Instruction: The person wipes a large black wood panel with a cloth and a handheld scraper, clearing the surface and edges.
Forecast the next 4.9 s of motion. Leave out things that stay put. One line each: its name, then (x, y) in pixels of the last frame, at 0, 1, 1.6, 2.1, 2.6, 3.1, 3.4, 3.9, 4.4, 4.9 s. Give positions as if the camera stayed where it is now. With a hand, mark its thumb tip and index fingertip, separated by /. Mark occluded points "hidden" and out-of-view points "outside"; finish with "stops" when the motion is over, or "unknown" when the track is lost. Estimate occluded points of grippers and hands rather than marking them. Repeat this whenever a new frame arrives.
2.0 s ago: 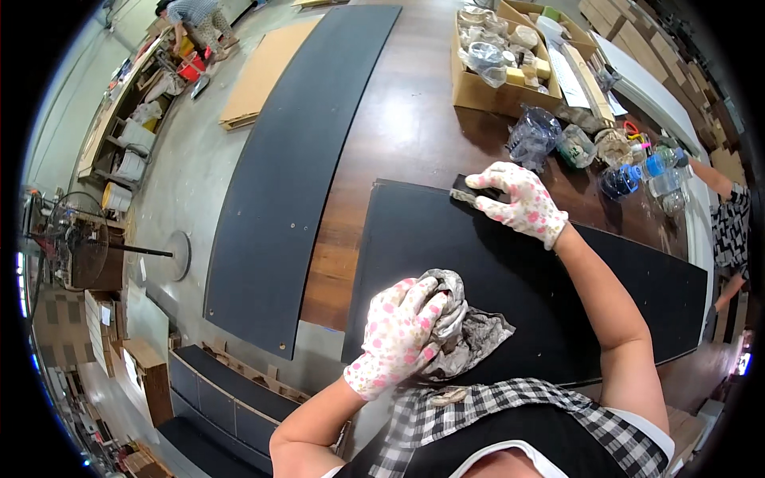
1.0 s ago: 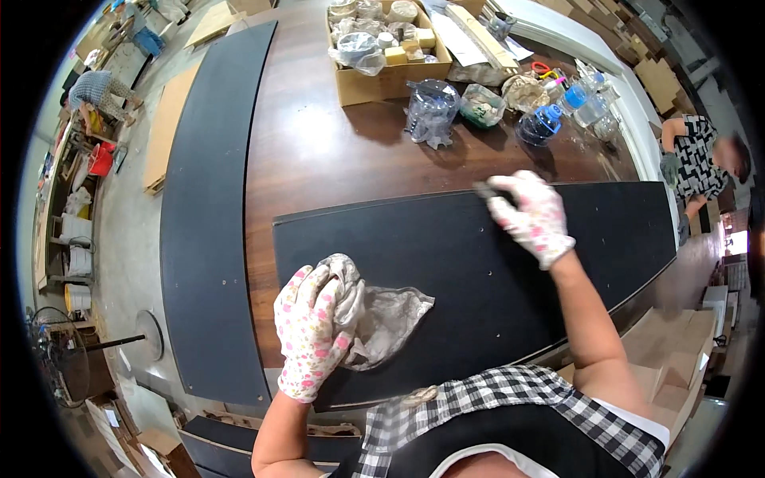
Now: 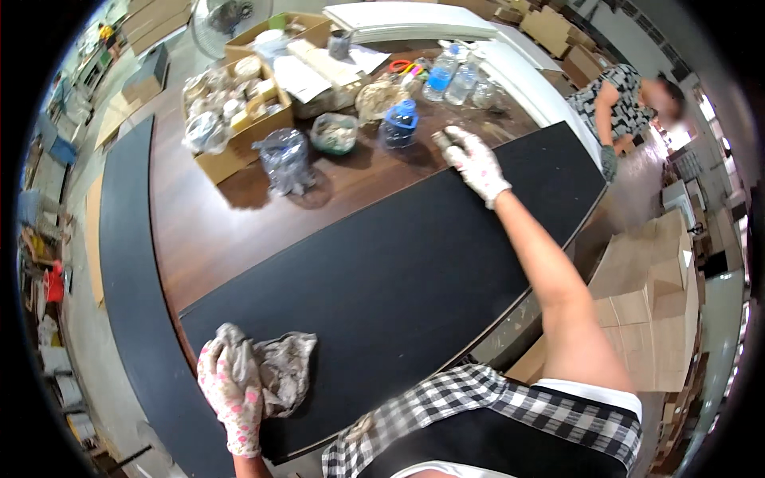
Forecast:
crumpled grey cloth: (273, 368) (348, 331) (372, 326) (374, 305) (468, 227) (510, 204) (514, 199) (515, 197) (514, 197) (520, 195)
small black handheld scraper: (443, 142) (402, 206) (191, 307) (484, 167) (480, 174) (531, 151) (544, 148) (572, 135) (516, 155) (568, 135)
large black wood panel: (388, 277) (428, 287) (415, 292) stops
left hand: (242, 364)/(226, 345) (316, 333)/(304, 302) (349, 338)/(332, 290) (346, 297)/(339, 268) (449, 222)/(448, 191) (492, 191)/(493, 170) (496, 185)/(495, 165) (501, 181)/(498, 164) (500, 182)/(498, 165) (506, 183)/(506, 165)
right hand: (448, 148)/(449, 131) (415, 210)/(397, 193) (200, 311)/(183, 303) (498, 173)/(480, 159) (490, 177)/(477, 166) (537, 156)/(529, 143) (550, 152)/(545, 144) (571, 135)/(571, 135) (525, 161)/(520, 156) (569, 138)/(569, 134)

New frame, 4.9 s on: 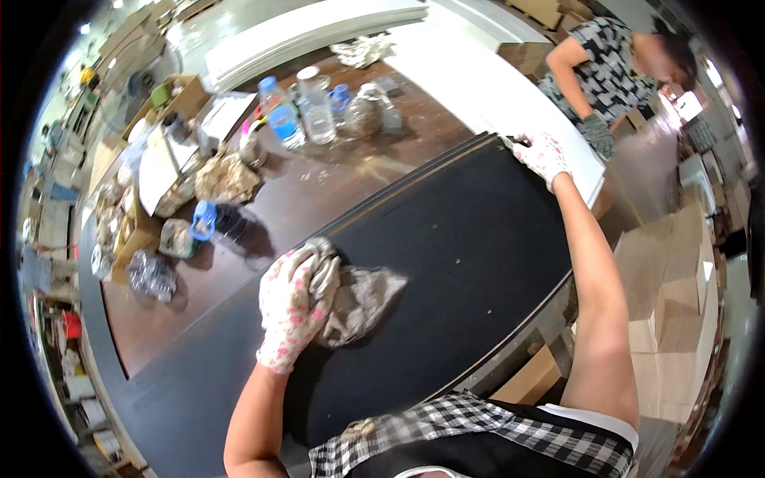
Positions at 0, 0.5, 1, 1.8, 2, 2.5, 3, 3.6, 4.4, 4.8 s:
crumpled grey cloth: (347, 296) (256, 395) (194, 440) (196, 341) (254, 291) (445, 155) (511, 279) (467, 316) (369, 369) (271, 390)
small black handheld scraper: (514, 142) (279, 281) (139, 369) (320, 307) (406, 300) (565, 264) (563, 239) (510, 286) (463, 327) (450, 338)
left hand: (326, 281)/(322, 257) (240, 383)/(237, 365) (190, 441)/(171, 421) (182, 335)/(171, 319) (239, 283)/(231, 264) (432, 146)/(426, 127) (495, 272)/(522, 254) (455, 306)/(475, 289) (350, 346)/(367, 334) (256, 370)/(255, 358)
right hand: (513, 148)/(518, 140) (284, 289)/(279, 270) (141, 374)/(138, 364) (322, 309)/(317, 286) (411, 308)/(414, 281) (565, 273)/(574, 258) (557, 252)/(570, 235) (506, 305)/(517, 283) (463, 344)/(471, 328) (452, 351)/(459, 340)

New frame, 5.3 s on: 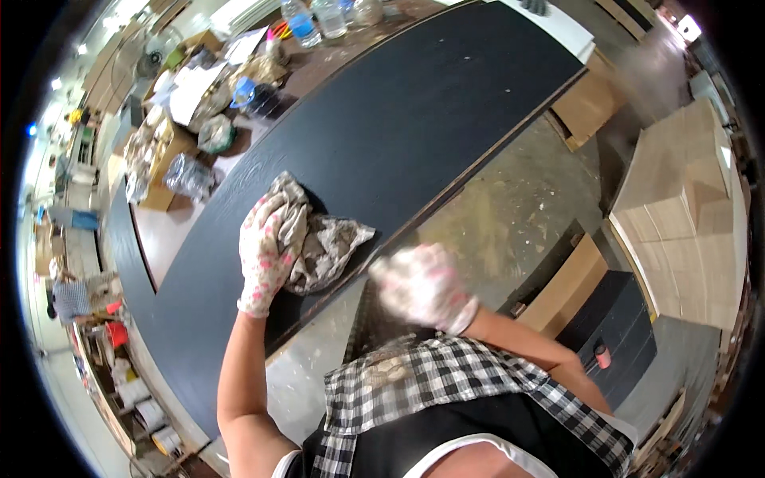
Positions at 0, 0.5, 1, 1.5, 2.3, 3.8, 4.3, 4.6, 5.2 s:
crumpled grey cloth: (313, 241) (305, 251) (237, 303) (246, 297) (244, 307) (423, 293) (448, 287) (416, 387) (353, 415)
small black handheld scraper: (380, 268) (325, 311) (320, 332) (252, 378) (281, 356) (612, 107) (592, 156) (492, 273) (252, 422)
left hand: (295, 232)/(288, 206) (287, 240)/(280, 215) (226, 302)/(216, 276) (234, 296)/(214, 274) (228, 300)/(215, 281) (418, 317)/(426, 297) (433, 313)/(447, 283) (415, 404)/(414, 376) (347, 425)/(332, 408)
right hand: (384, 288)/(379, 271) (341, 325)/(329, 313) (327, 341)/(314, 327) (266, 387)/(252, 382) (297, 371)/(279, 360) (607, 112)/(612, 101) (588, 159)/(594, 143) (493, 283)/(492, 264) (262, 425)/(247, 422)

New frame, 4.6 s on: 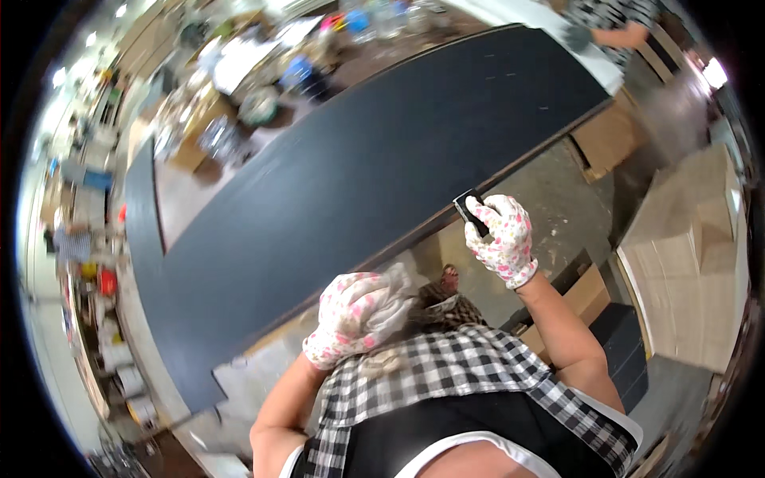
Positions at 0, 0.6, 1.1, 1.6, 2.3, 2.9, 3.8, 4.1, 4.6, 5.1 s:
crumpled grey cloth: (394, 305) (329, 365) (233, 336) (339, 259) (554, 148) (517, 241) (446, 280) (404, 320) (304, 369) (268, 379)
small black handheld scraper: (471, 210) (229, 347) (220, 307) (450, 253) (591, 256) (578, 141) (511, 182) (415, 247) (247, 340) hidden
left hand: (391, 325)/(394, 289) (321, 375)/(310, 356) (231, 353)/(206, 346) (350, 294)/(334, 256) (533, 187)/(547, 147) (468, 248)/(508, 220) (410, 309)/(435, 269) (385, 326)/(397, 305) (297, 367)/(290, 358) (264, 387)/(258, 379)
right hand: (472, 222)/(470, 199) (239, 352)/(225, 346) (235, 314)/(216, 301) (453, 266)/(463, 242) (594, 265)/(601, 249) (577, 147)/(582, 136) (512, 183)/(513, 169) (416, 250)/(412, 230) (250, 343)/(238, 329) (175, 377)/(174, 368)

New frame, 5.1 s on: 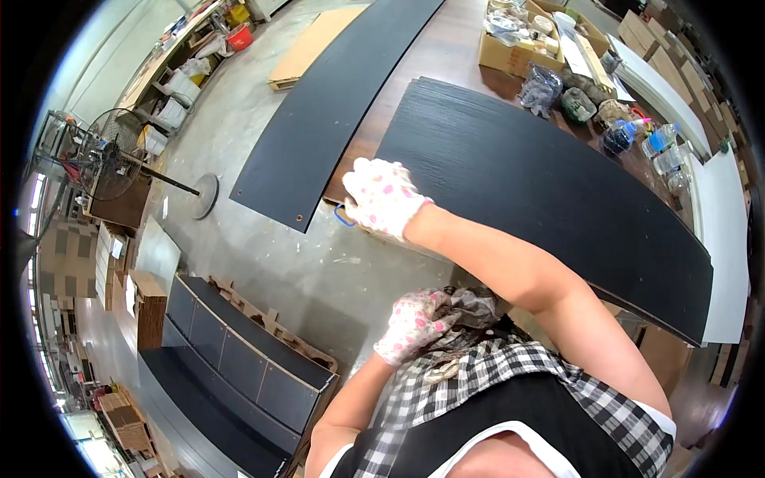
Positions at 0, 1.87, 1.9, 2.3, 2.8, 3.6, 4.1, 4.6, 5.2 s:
crumpled grey cloth: (469, 314) (454, 352) (458, 351) (461, 350) (529, 310) (359, 132) (381, 137) (680, 266) (725, 336)
small black handheld scraper: hidden (596, 212) (603, 212) (636, 195) hidden (727, 266) (732, 256) hidden (720, 332)
large black wood panel: (544, 191) (478, 224) (483, 225) (492, 218) (521, 142) (501, 178) (508, 193) (580, 206) (527, 183)
left hand: (454, 317)/(447, 302) (447, 320)/(451, 319) (449, 326)/(453, 321) (465, 325)/(470, 323) (522, 282)/(532, 295) (315, 96)/(294, 71) (348, 85)/(341, 57) (697, 236)/(704, 217) (722, 327)/(736, 321)
right hand: (349, 199)/(357, 190) (605, 217)/(613, 192) (608, 217)/(616, 193) (639, 203)/(655, 176) unknown

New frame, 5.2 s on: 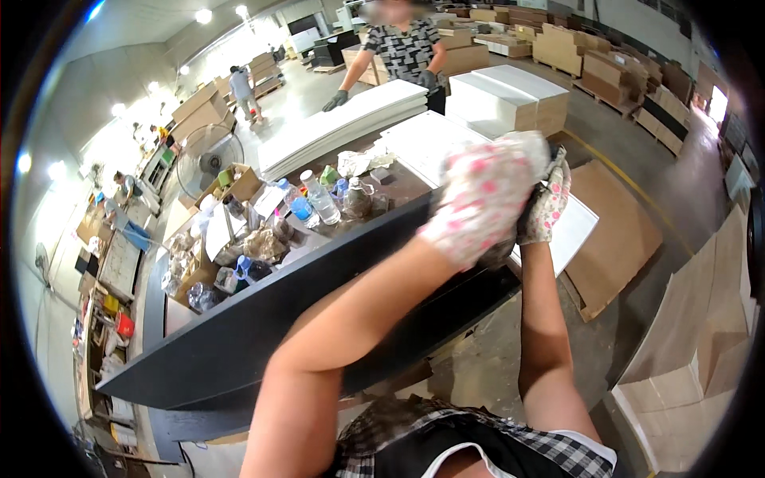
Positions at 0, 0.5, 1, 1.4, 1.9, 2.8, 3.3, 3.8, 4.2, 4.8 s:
crumpled grey cloth: (520, 179) (378, 229) (316, 373) (202, 454) outside outside (210, 451) (208, 449) outside outside
small black handheld scraper: (553, 167) (579, 163) (452, 164) (570, 218) (549, 358) (478, 406) (487, 389) (494, 374) (372, 343) (161, 400)
large black wood panel: (341, 293) (344, 295) (247, 340) (219, 412) (288, 417) (305, 403) (307, 402) (283, 405) (224, 419) (169, 440)
left hand: (499, 187)/(505, 151) (362, 227)/(341, 222) (289, 378)/(275, 364) (154, 441)/(180, 432) (252, 473)/(265, 477) outside (184, 444)/(179, 438) (188, 448)/(187, 447) outside outside
right hand: (554, 165)/(558, 155) (587, 161)/(587, 150) (441, 191)/(485, 129) (572, 234)/(604, 194) (549, 364)/(570, 341) (477, 426)/(477, 386) (483, 404)/(483, 371) (499, 390)/(496, 353) (356, 364)/(370, 324) (163, 404)/(161, 400)

